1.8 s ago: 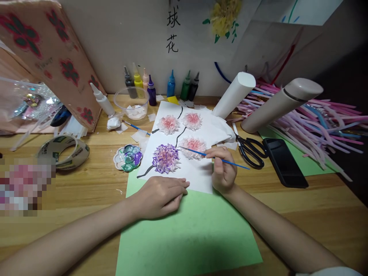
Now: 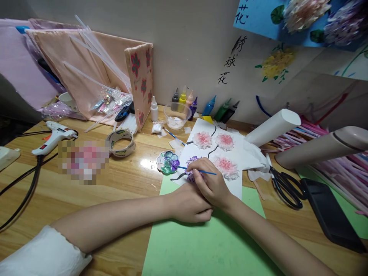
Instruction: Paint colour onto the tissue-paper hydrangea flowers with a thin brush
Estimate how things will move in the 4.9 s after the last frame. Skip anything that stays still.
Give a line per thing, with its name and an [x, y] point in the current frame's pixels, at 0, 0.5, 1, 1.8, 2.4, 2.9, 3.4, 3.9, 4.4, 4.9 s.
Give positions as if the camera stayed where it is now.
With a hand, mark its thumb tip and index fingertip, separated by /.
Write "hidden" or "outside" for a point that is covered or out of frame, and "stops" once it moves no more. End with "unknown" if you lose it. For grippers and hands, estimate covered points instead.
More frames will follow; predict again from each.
thin blue paintbrush: [197, 170] [227, 171] [255, 190] [254, 189] [253, 189] [252, 188] [253, 189] [254, 190] [237, 193] [196, 177]
left hand: [209, 211]/[203, 209] [210, 209]/[211, 211] [212, 207]/[218, 211] [213, 206]/[220, 210] [213, 206]/[220, 211] [213, 206]/[220, 211] [213, 206]/[220, 211] [213, 207]/[220, 211] [211, 208]/[211, 211] [209, 215]/[209, 209]
right hand: [197, 171]/[189, 173] [230, 172]/[218, 169] [256, 188]/[247, 188] [253, 186]/[244, 186] [252, 186]/[243, 186] [253, 186]/[243, 187] [253, 186]/[243, 187] [252, 187]/[241, 187] [230, 188]/[220, 186] [191, 176]/[185, 178]

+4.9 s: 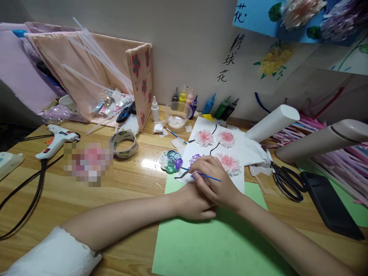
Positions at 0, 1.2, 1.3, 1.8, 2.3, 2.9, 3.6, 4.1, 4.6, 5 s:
thin blue paintbrush: [200, 174] [253, 180] [253, 180] [254, 180] [254, 182] [253, 183] [254, 184] [258, 189] [245, 192] [204, 170]
left hand: [214, 211]/[213, 205] [217, 203]/[222, 207] [217, 203]/[222, 207] [216, 204]/[223, 208] [217, 203]/[223, 207] [217, 203]/[223, 207] [217, 203]/[222, 208] [217, 203]/[223, 208] [216, 206]/[218, 208] [215, 213]/[214, 202]
right hand: [196, 173]/[189, 175] [256, 177]/[247, 179] [255, 177]/[246, 179] [255, 176]/[245, 179] [258, 178]/[248, 181] [254, 182]/[243, 183] [256, 183]/[244, 186] [254, 185]/[243, 187] [239, 188]/[228, 188] [197, 169]/[192, 174]

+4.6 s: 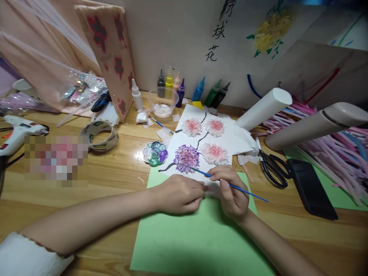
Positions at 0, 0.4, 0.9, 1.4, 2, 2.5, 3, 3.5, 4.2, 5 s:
thin blue paintbrush: [228, 184] [185, 163] [187, 164] [206, 164] [238, 177] [237, 181] [237, 185] [241, 189] [240, 194] [227, 188]
right hand: [222, 180]/[210, 180] [178, 161]/[172, 168] [180, 162]/[175, 168] [204, 162]/[194, 164] [237, 174]/[227, 177] [235, 179]/[222, 179] [235, 183]/[222, 183] [236, 187]/[224, 186] [232, 191]/[222, 190] [222, 186]/[212, 186]

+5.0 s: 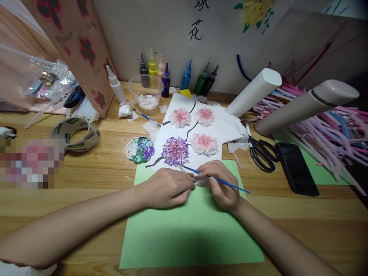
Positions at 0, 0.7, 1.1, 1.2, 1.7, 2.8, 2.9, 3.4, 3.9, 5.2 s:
thin blue paintbrush: [214, 179] [218, 180] [217, 181] [215, 180] [213, 181] [216, 182] [216, 182] [214, 184] [217, 183] [224, 187]
right hand: [210, 177]/[200, 178] [213, 179]/[200, 178] [212, 180]/[200, 180] [210, 179]/[198, 178] [207, 181]/[195, 178] [210, 180]/[198, 179] [209, 180]/[198, 179] [208, 183]/[196, 179] [211, 181]/[200, 181] [216, 182]/[206, 183]

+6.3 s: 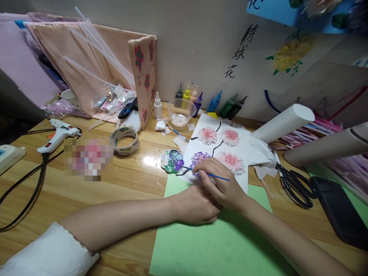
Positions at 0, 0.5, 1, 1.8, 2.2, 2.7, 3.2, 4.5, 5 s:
thin blue paintbrush: [206, 173] [218, 175] [266, 203] [257, 200] [254, 199] [259, 203] [252, 200] [253, 203] [250, 204]
left hand: [216, 213]/[215, 207] [217, 215]/[217, 206] [218, 209]/[225, 202] stops
right hand: [202, 172]/[194, 175] [215, 172]/[205, 174] [254, 198]/[250, 195] [246, 196]/[241, 195] [245, 196]/[240, 195] [248, 199]/[244, 198] [243, 197]/[237, 195] [246, 201]/[239, 200] [241, 201]/[235, 199]

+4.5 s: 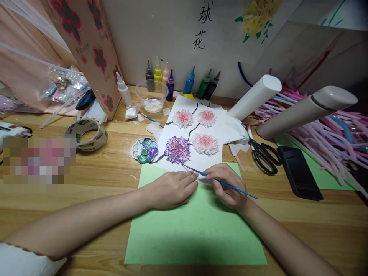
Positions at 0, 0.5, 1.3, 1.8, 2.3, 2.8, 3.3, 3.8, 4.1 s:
thin blue paintbrush: [220, 181] [217, 183] [217, 180] [225, 186] [172, 158] [231, 161] [226, 173] [223, 174] [222, 175]
right hand: [214, 180]/[207, 180] [211, 180]/[204, 180] [211, 179]/[204, 179] [213, 181]/[205, 181] [163, 158]/[156, 162] [222, 161]/[219, 160] [217, 171]/[213, 170] [213, 172]/[208, 171] [212, 174]/[207, 172]

